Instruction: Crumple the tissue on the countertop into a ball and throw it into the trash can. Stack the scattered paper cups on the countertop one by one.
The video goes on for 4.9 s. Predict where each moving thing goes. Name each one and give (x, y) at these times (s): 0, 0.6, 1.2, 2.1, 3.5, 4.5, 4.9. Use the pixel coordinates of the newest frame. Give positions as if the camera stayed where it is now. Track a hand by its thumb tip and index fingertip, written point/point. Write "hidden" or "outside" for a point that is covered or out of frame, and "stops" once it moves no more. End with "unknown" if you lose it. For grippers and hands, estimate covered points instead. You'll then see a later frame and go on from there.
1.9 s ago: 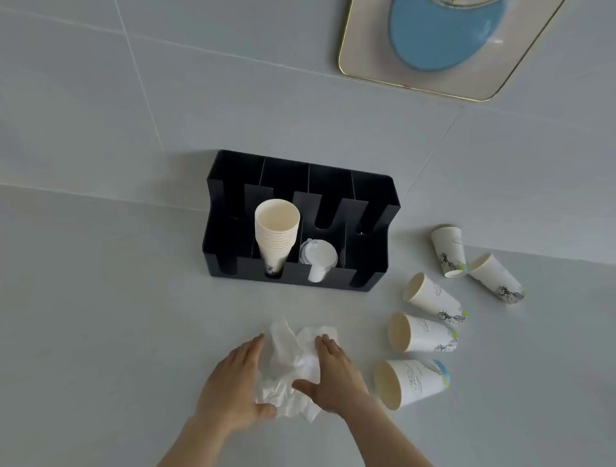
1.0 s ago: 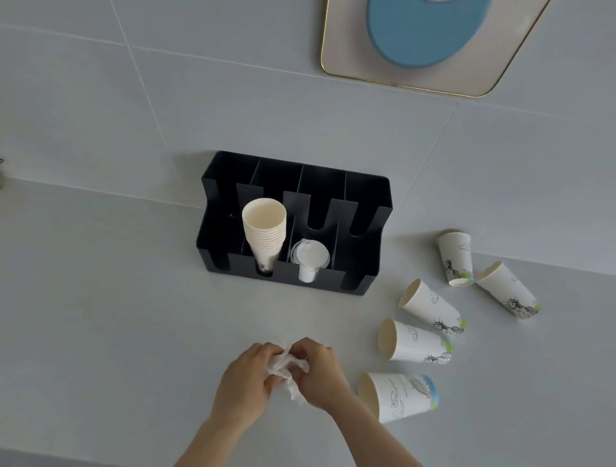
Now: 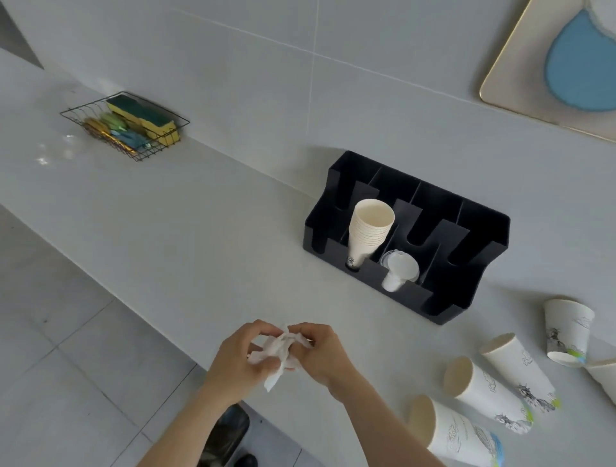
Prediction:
white tissue: (277, 352) (148, 410) (180, 439) (168, 413) hidden hidden hidden
white printed paper cup: (454, 435) (454, 435) (454, 435) (454, 435) (454, 435) (448, 432) (421, 390)
white printed paper cup: (487, 395) (487, 395) (487, 395) (487, 395) (487, 395) (475, 386) (495, 401)
left hand: (278, 364)/(284, 335) (149, 409)/(144, 400) (176, 442)/(177, 430) (157, 437)/(148, 425) (335, 299)/(328, 262) (439, 458)/(430, 393) (429, 413)/(432, 347)
right hand: (297, 346)/(279, 340) (152, 405)/(146, 394) (184, 429)/(180, 427) (171, 436)/(184, 412) (383, 337)/(407, 313) (478, 410)/(494, 371) (454, 397)/(468, 352)

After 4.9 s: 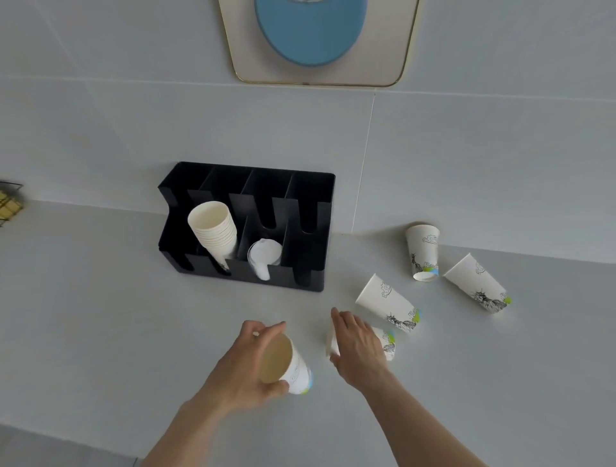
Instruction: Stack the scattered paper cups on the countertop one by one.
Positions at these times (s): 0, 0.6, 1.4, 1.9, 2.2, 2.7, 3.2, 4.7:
white printed paper cup: (287, 365) (258, 351) (242, 352) (273, 334) (285, 325) (284, 327) (282, 326) (320, 318)
white printed paper cup: (371, 343) (308, 294) (251, 344) (275, 330) (287, 320) (286, 323) hidden hidden
white printed paper cup: (388, 303) (388, 303) (388, 303) (370, 297) (377, 309) (326, 280) (297, 326) (322, 323)
white printed paper cup: (423, 251) (423, 251) (423, 251) (423, 251) (423, 251) (423, 251) (423, 251) (348, 272)
left hand: (286, 385)/(284, 322) (277, 377)/(262, 303) (262, 378)/(258, 308) (284, 365)/(276, 307) (298, 355)/(283, 300) (297, 357)/(285, 301) (301, 353)/(280, 285) (331, 345)/(315, 290)
right hand: (332, 356)/(335, 310) (296, 302)/(341, 258) (254, 359)/(281, 322) (349, 307)/(373, 275) (350, 312)/(369, 273) (314, 277)/(348, 237) (289, 335)/(309, 296) (337, 303)/(351, 272)

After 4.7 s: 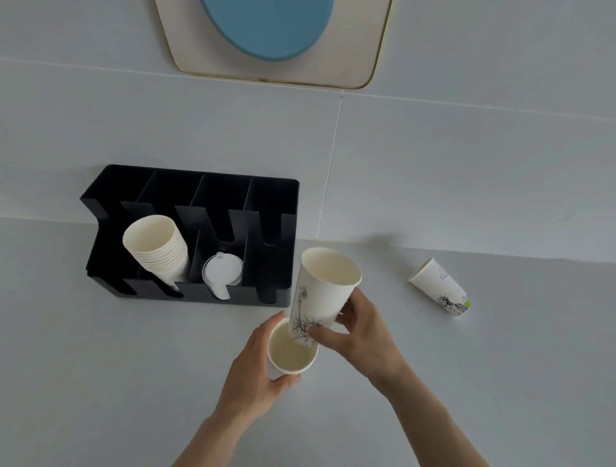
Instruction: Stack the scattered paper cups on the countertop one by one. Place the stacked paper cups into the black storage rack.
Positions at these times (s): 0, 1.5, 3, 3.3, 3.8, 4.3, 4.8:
white printed paper cup: (292, 351) (303, 346) (295, 358) (292, 359) (277, 355) (193, 257) (88, 199)
white printed paper cup: (321, 294) (300, 342) hidden hidden hidden hidden hidden
white printed paper cup: (440, 287) (418, 285) (300, 341) (299, 342) (284, 334) (200, 219) (91, 155)
left hand: (304, 377)/(284, 316) (312, 373)/(289, 314) (281, 380)/(270, 322) (275, 326)/(268, 337) (264, 323)/(270, 330) (174, 195)/(180, 212) (59, 126)/(72, 149)
right hand: (310, 337)/(324, 296) (408, 299)/(429, 278) (324, 335)/(335, 313) (329, 339)/(326, 346) (315, 341)/(299, 338) (235, 210)/(228, 219) (129, 145)/(129, 157)

